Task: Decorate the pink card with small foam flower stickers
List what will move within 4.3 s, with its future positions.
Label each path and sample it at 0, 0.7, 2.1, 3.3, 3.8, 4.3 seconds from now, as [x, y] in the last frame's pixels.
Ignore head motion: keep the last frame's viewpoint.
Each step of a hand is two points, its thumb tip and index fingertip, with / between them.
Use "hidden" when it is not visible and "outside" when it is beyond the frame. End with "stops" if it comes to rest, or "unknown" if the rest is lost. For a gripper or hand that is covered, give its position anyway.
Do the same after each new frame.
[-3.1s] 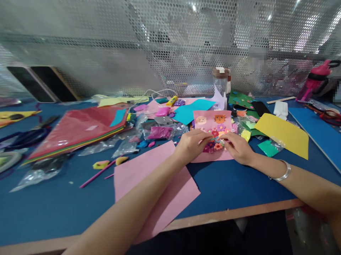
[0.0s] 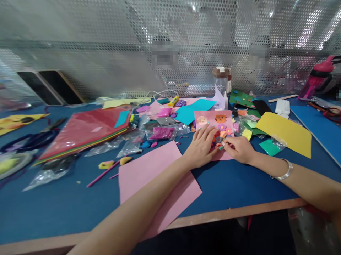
left hand: [220, 146]/[219, 131] [220, 146]/[220, 132] [216, 139]/[215, 141] [182, 128]/[183, 124] [184, 140]/[175, 146] [180, 142]/[178, 145]
right hand: [224, 144]/[224, 148] [223, 143]/[224, 148] [220, 146]/[226, 152] [224, 142]/[233, 152] stops

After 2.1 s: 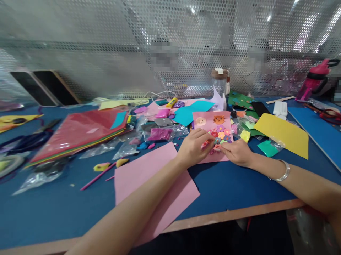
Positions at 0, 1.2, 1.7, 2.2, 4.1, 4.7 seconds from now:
pink card decorated with flowers and animal faces: [212, 136] [212, 136] [212, 136] [212, 136] [209, 140] [220, 125]
plain pink paper sheet: [153, 188] [153, 188] [153, 188] [154, 189] [151, 192] [69, 217]
left hand: [214, 141]/[214, 142] [180, 129]/[181, 125] [182, 141]/[173, 148] [178, 143]/[176, 147] [159, 134]/[161, 137] [127, 128]/[142, 132]
right hand: [218, 148]/[224, 153] [222, 143]/[231, 153] [222, 145]/[232, 153] [222, 146]/[232, 153] [223, 139]/[232, 137] [242, 121]/[248, 124]

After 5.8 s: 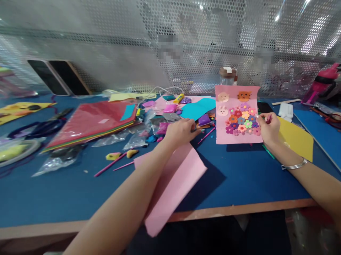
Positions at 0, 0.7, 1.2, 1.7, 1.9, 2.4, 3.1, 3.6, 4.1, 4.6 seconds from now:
pink card decorated with flowers and animal faces: [238, 115] [226, 131] [221, 138] stops
plain pink paper sheet: [166, 176] [172, 180] stops
left hand: [199, 130]/[192, 130] [200, 129]/[197, 131] [214, 140]/[210, 142] [220, 151]/[211, 155] [219, 153]/[212, 158] [211, 158]/[202, 157] stops
right hand: [258, 116]/[267, 121] [245, 127]/[254, 130] [237, 135]/[242, 142] [234, 144]/[228, 142] [234, 147]/[227, 146] [229, 156]/[225, 157] [223, 158]/[219, 156] stops

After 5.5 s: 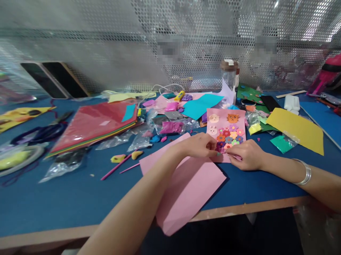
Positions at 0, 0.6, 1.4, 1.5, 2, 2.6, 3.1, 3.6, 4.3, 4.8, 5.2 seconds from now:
left hand: [217, 154]/[210, 156] [224, 150]/[210, 154] [224, 149]/[212, 153] [224, 149]/[212, 152] [224, 150]/[213, 153] [225, 148]/[212, 153] [227, 150]/[209, 154] [230, 152]/[215, 154] [235, 153]/[238, 151] [231, 152]/[238, 149] [229, 149]/[232, 146]
right hand: [230, 155]/[227, 155] [233, 148]/[228, 143] [232, 147]/[228, 139] [232, 147]/[228, 139] [231, 147]/[228, 139] [231, 146]/[229, 141] [248, 140]/[243, 133] [237, 136]/[235, 136] [242, 122]/[242, 128] [238, 128]/[238, 130] [242, 127]/[239, 124]

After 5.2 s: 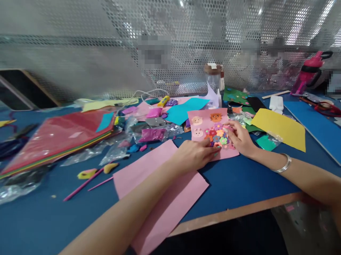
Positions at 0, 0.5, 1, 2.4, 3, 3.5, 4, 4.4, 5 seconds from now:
left hand: [214, 154]/[218, 149] [217, 147]/[218, 145] [217, 148]/[215, 149] [210, 142]/[213, 141] [215, 144]/[214, 146] [211, 140]/[215, 141] [209, 139]/[215, 133] [214, 143]/[218, 139] [220, 149]/[219, 142]
right hand: [225, 130]/[223, 127] [219, 145]/[214, 136] [215, 148]/[219, 147] [221, 142]/[219, 139] [220, 145]/[218, 145] [221, 146]/[219, 147] [223, 141]/[221, 142] [224, 141]/[222, 140] [220, 146]/[224, 151]

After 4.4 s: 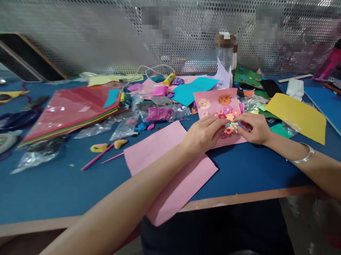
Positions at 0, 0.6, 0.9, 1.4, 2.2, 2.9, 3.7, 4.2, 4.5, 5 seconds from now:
pink card decorated with flowers and animal faces: [220, 118] [218, 115] [218, 114] [218, 114] [218, 115] [219, 116] [221, 113] stops
left hand: [225, 127]/[229, 123] [231, 134]/[230, 127] [233, 147]/[229, 128] [230, 142]/[227, 130] [232, 150]/[234, 133] [231, 145]/[232, 133] [227, 140]/[231, 128] [229, 130]/[228, 124] [228, 130]/[229, 128] [228, 130]/[228, 130]
right hand: [236, 126]/[233, 124] [230, 131]/[234, 137] [233, 130]/[230, 130] [235, 134]/[231, 133] [238, 129]/[233, 126] [239, 129]/[233, 126] [238, 127]/[232, 119] [233, 125]/[231, 111] [229, 133]/[224, 120] [230, 129]/[227, 131]

